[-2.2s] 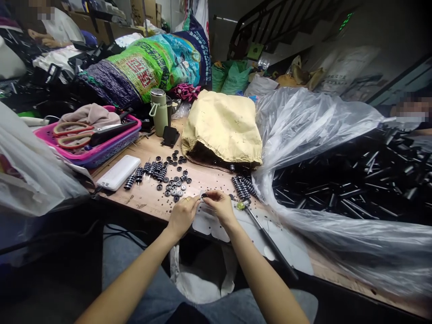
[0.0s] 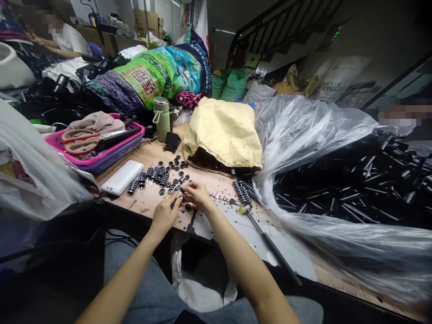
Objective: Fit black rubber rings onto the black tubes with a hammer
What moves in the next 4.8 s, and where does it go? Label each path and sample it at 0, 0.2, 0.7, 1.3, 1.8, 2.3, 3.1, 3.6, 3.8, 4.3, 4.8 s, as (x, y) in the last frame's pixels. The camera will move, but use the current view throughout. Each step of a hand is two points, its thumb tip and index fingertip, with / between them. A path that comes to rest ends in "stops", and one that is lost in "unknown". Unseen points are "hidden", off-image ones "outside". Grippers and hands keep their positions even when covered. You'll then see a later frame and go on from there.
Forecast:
stack of black rings on a metal pin: (175, 201) (177, 202) (176, 203) (192, 206) (206, 204) (176, 207) (209, 216) (225, 215) (224, 213) (220, 215) (213, 209)
black rubber ring: (190, 184) (190, 184) (191, 180) (198, 200) hidden hidden hidden hidden hidden hidden hidden
black rubber ring: (188, 208) (188, 208) (188, 208) hidden hidden (188, 208) (215, 211) hidden hidden hidden hidden
left hand: (180, 199)/(182, 191) (183, 200)/(184, 191) (184, 199)/(183, 195) (198, 205)/(200, 197) (211, 204)/(210, 196) (179, 194)/(179, 193) (215, 216)/(217, 206) (228, 217)/(228, 206) (228, 216)/(227, 204) (230, 217)/(228, 210) (226, 212)/(221, 208)
right hand: (181, 187)/(183, 190) (185, 187)/(186, 195) (188, 184)/(187, 181) (202, 202)/(198, 200) (227, 197)/(224, 191) (191, 210)/(191, 207) (220, 213)/(214, 207) (262, 202)/(259, 191) (287, 198)/(282, 195) (289, 198)/(285, 197) (275, 196)/(268, 190)

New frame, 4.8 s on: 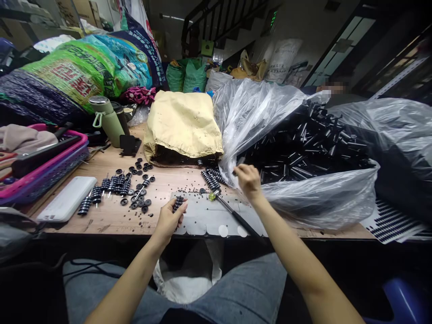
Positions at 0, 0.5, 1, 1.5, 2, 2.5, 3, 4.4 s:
small hammer with yellow tip and black handle: (235, 214) (235, 214) (235, 214) (235, 214) (231, 228) (213, 224) (238, 217) (248, 211)
stack of black rings on a metal pin: (178, 204) (187, 201) (187, 217) hidden hidden hidden hidden hidden
black plastic tube: (236, 173) (195, 209) (191, 215) (201, 209) (201, 211) (194, 215) hidden hidden
stack of black rings on a metal pin: hidden hidden hidden hidden hidden hidden (210, 181) (209, 203)
left hand: (189, 203)/(188, 200) (197, 202)/(193, 200) (193, 198)/(195, 196) (197, 217)/(204, 207) (195, 219)/(202, 208) (200, 222)/(205, 213) (207, 180)/(211, 179) (218, 201)/(219, 200)
right hand: (236, 176)/(231, 172) (195, 225)/(197, 188) (188, 237)/(192, 193) (209, 220)/(215, 201) (231, 227)/(234, 237) (213, 225)/(216, 233) (239, 214)/(243, 213) (213, 237)/(217, 200)

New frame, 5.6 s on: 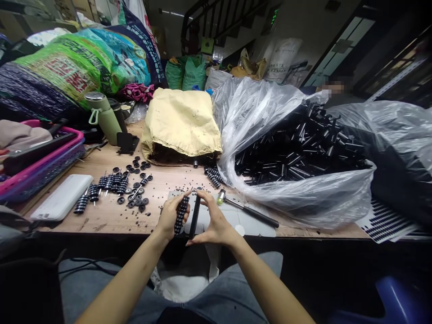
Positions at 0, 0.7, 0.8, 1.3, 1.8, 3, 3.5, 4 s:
small hammer with yellow tip and black handle: (247, 210) (247, 210) (247, 210) (237, 215) (212, 224) (240, 218) stops
stack of black rings on a metal pin: (181, 214) (185, 222) hidden hidden hidden hidden hidden hidden
stack of black rings on a metal pin: hidden hidden hidden hidden hidden (187, 180) (187, 199) (175, 199)
left hand: (186, 195)/(191, 191) (194, 202)/(198, 204) (199, 209)/(200, 201) (190, 215)/(200, 208) (206, 229)/(205, 209) (198, 177)/(190, 167) (192, 199)/(193, 190) (181, 196)/(182, 194)
right hand: (189, 245)/(197, 193) (186, 239)/(194, 200) (188, 231)/(197, 199) (238, 213)/(239, 220) (213, 227)/(211, 237) (199, 190)/(199, 189) (196, 184)/(194, 187) (202, 188)/(200, 186)

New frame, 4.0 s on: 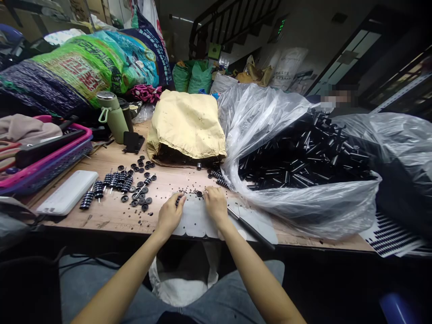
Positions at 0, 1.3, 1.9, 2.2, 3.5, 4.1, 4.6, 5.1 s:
stack of black rings on a metal pin: (179, 200) (187, 207) (186, 208) (190, 210) (198, 197) (186, 216) (190, 222) hidden
black plastic tube: hidden hidden hidden hidden (210, 195) (201, 207) (193, 218) (198, 212)
left hand: (185, 197)/(185, 195) (193, 208)/(193, 198) (192, 207)/(192, 200) (195, 209)/(197, 201) (208, 198)/(202, 198) (194, 199)/(196, 196) (196, 200)/(199, 202) (195, 217)/(202, 209)
right hand: (205, 191)/(203, 188) (197, 198)/(197, 200) (198, 199)/(194, 195) (199, 206)/(193, 201) (210, 188)/(207, 187) (190, 233)/(202, 184) (187, 240)/(197, 197) (224, 217)/(229, 209)

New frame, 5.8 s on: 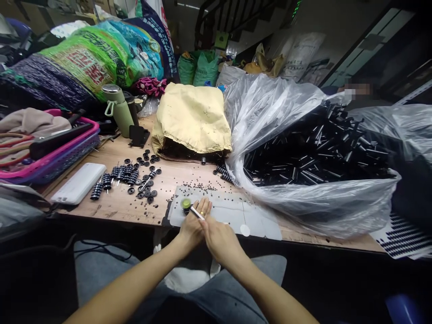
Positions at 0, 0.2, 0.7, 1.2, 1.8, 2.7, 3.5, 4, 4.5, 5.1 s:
small hammer with yellow tip and black handle: (206, 221) (214, 214) (234, 210) (238, 220) (238, 220) (238, 220) (228, 216) (235, 211) (240, 212) (240, 212)
stack of black rings on a metal pin: (203, 159) (203, 159) (206, 160) (188, 166) (191, 205) hidden hidden hidden hidden hidden
black plastic tube: hidden hidden hidden (255, 173) (201, 202) (203, 206) (193, 210) (199, 225) hidden hidden
left hand: (211, 221)/(213, 205) (205, 214)/(210, 205) (209, 161)/(201, 161) (193, 164)/(190, 161) (198, 192)/(199, 193) (203, 208)/(206, 195) (215, 226)/(213, 205) (199, 229)/(204, 229) (169, 130)/(167, 130) (172, 143)/(166, 134)
right hand: (206, 220)/(206, 228) (211, 213)/(211, 223) (231, 202)/(234, 207) (251, 172)/(251, 175) (198, 217)/(203, 183) (197, 221)/(203, 194) (223, 215)/(218, 224) (230, 204)/(233, 211) (228, 139)/(228, 144) (228, 166)/(233, 162)

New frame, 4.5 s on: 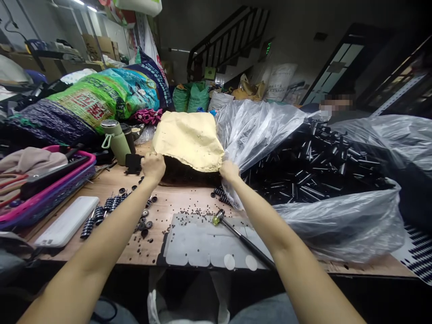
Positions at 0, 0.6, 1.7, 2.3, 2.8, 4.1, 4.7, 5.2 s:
stack of black rings on a metal pin: hidden (205, 192) (205, 192) (202, 207) (196, 196) (188, 234) (172, 233) (180, 235)
left hand: (162, 157)/(161, 157) (166, 169)/(160, 160) (181, 218)/(190, 215) (201, 193)/(194, 195) (199, 194)/(195, 191) (193, 236)/(195, 223) (179, 229)/(181, 223) (187, 233)/(188, 221)
right hand: (220, 161)/(222, 165) (224, 188)/(229, 183) (178, 199)/(177, 194) (222, 204)/(222, 203) (196, 215)/(198, 215) (193, 229)/(192, 223) (193, 206)/(189, 204) (189, 227)/(185, 224)

